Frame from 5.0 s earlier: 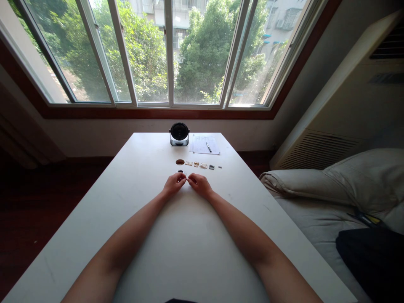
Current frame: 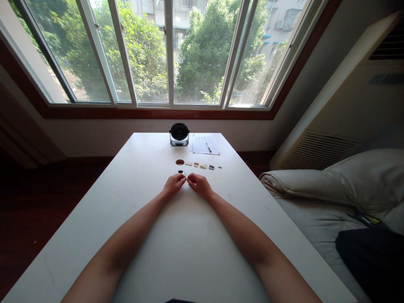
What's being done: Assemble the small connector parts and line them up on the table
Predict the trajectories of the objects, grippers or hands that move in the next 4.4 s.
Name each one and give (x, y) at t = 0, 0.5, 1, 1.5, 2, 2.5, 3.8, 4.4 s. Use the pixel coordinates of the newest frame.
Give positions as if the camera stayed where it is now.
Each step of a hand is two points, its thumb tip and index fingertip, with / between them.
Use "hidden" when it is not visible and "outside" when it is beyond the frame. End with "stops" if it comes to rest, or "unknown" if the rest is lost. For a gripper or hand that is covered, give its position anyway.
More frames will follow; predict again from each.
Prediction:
small gray connector housing: (187, 179) (187, 179) (187, 179) (188, 178) (220, 169) (220, 168) hidden (220, 168)
small gray connector housing: hidden hidden hidden hidden (196, 185) (196, 185) (196, 187) (186, 183)
left hand: (186, 179)/(186, 181) (186, 180)/(186, 182) (186, 179)/(186, 182) (185, 179)/(186, 181) (185, 180)/(187, 178) (185, 180)/(187, 179) (194, 191)/(200, 189) (186, 185)/(188, 185)
right hand: (190, 181)/(189, 181) (190, 181)/(190, 183) (189, 181)/(188, 180) (190, 180)/(189, 179) (222, 170)/(223, 170) (222, 169)/(222, 167) (219, 167)/(217, 167) (203, 173)/(202, 174)

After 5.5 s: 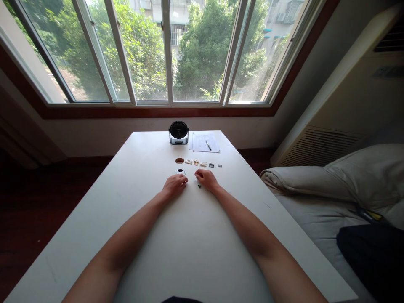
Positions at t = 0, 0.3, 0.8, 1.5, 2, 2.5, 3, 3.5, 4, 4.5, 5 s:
left hand: (185, 184)/(187, 183) (185, 181)/(186, 181) (188, 177)/(187, 174) (187, 177)/(188, 177) stops

